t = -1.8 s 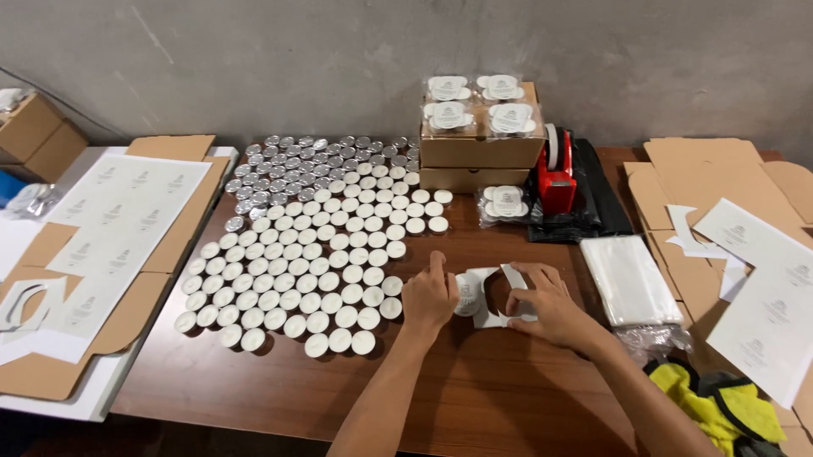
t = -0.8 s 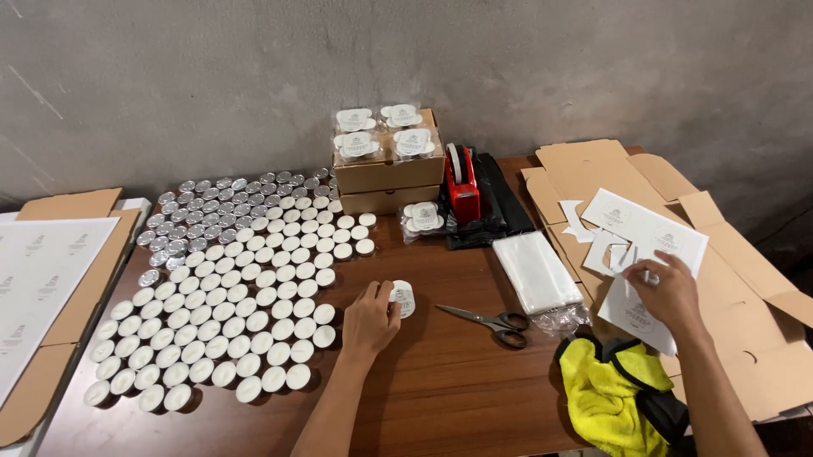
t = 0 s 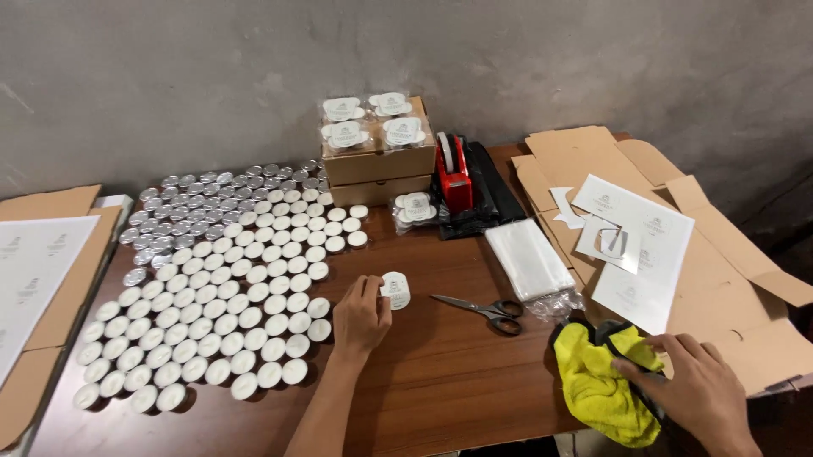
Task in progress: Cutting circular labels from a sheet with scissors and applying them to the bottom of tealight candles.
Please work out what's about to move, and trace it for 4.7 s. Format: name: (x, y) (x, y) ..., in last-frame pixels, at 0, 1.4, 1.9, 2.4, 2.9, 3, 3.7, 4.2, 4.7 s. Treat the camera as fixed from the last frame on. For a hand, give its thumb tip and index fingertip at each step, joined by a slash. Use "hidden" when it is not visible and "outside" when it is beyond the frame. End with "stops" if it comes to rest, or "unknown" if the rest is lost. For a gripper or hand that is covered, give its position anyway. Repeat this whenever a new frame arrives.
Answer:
white oval printed label: (395, 291) (375, 261) stops
yellow and grey cloth: (610, 381) (455, 345) (445, 341) (452, 340) (451, 341) (453, 343) (453, 347) (468, 325) (475, 322)
white tealight candle: (319, 307) (362, 272) (401, 293) (412, 298) (409, 305) (409, 305) (409, 307) (391, 301) (406, 288)
left hand: (380, 298)/(381, 286) (374, 285)/(359, 258) (405, 306)/(400, 277) (410, 321)/(407, 297) (412, 319)/(410, 292) (414, 321)/(413, 294) (415, 322)/(414, 294) (392, 321)/(386, 282) (407, 302)/(401, 278)
right hand: (616, 364)/(639, 354) (422, 273)/(417, 275) (418, 306)/(409, 286) (426, 316)/(420, 313) (421, 321)/(403, 299) (423, 322)/(405, 301) (426, 323)/(410, 307) (483, 269)/(479, 256) (482, 259)/(481, 248)

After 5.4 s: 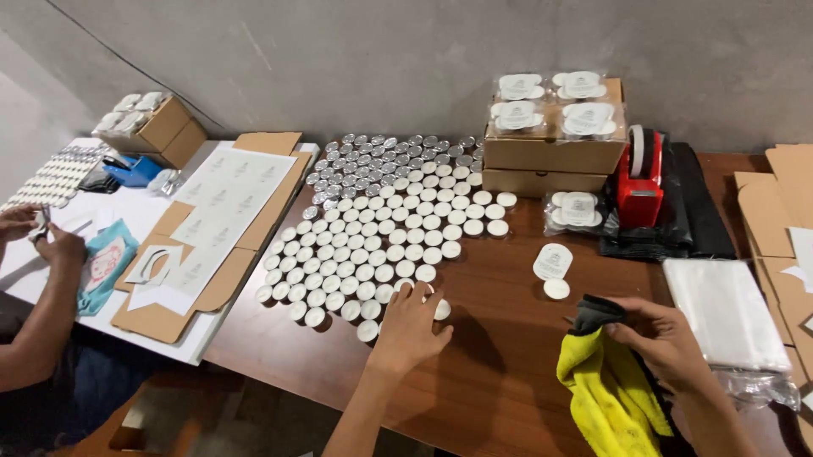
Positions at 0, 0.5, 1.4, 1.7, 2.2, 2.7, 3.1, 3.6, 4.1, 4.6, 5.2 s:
white tealight candle: (440, 310) (483, 300) (565, 319) (564, 322) (563, 323) (566, 322) (550, 302) (532, 292) (537, 285) stops
white tealight candle: (451, 249) (451, 249) (451, 249) (451, 249) (451, 249) (451, 249) (451, 249) (451, 249) (451, 247) (469, 260) (563, 314)
left hand: (452, 328)/(441, 293) (487, 316)/(488, 286) (560, 341)/(567, 306) (561, 344)/(568, 307) (559, 345)/(567, 309) (560, 346)/(569, 310) (547, 323)/(551, 294) (519, 301)/(527, 270) (461, 253)/(438, 244) (477, 268)/(460, 256) (564, 333)/(564, 299)
right hand: (609, 331)/(600, 308) (585, 334)/(577, 311) (571, 341)/(557, 323) (572, 343)/(555, 324) (573, 347)/(555, 315) (578, 346)/(561, 321) (599, 325)/(591, 314) (602, 314)/(597, 300) (593, 320)/(587, 303) (591, 322)/(584, 306) (579, 334)/(567, 302)

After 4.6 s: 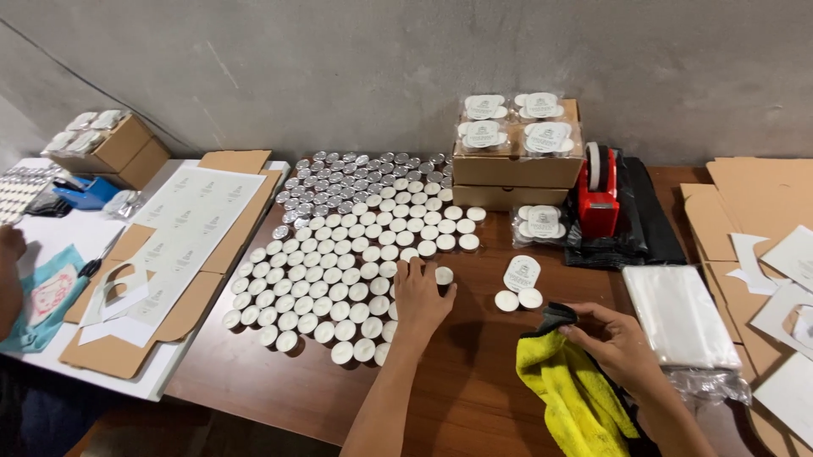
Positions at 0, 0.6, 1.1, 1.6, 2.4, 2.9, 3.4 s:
yellow and grey cloth: (572, 387) (579, 404) (579, 408) (579, 408) (577, 400) (580, 395) (577, 392)
white tealight candle: (443, 275) (537, 326) (541, 334) (540, 334) (534, 327) (525, 323) (527, 313)
left hand: (451, 283)/(434, 272) (536, 346)/(535, 312) (539, 356)/(542, 320) (537, 354)/(543, 320) (531, 349)/(534, 318) (510, 332)/(516, 317) (530, 324)/(518, 294)
right hand: (562, 332)/(555, 317) (551, 345)/(538, 313) (553, 344)/(534, 327) (555, 343)/(543, 339) (570, 324)/(567, 325) (581, 308)/(576, 313) (581, 314)/(575, 311)

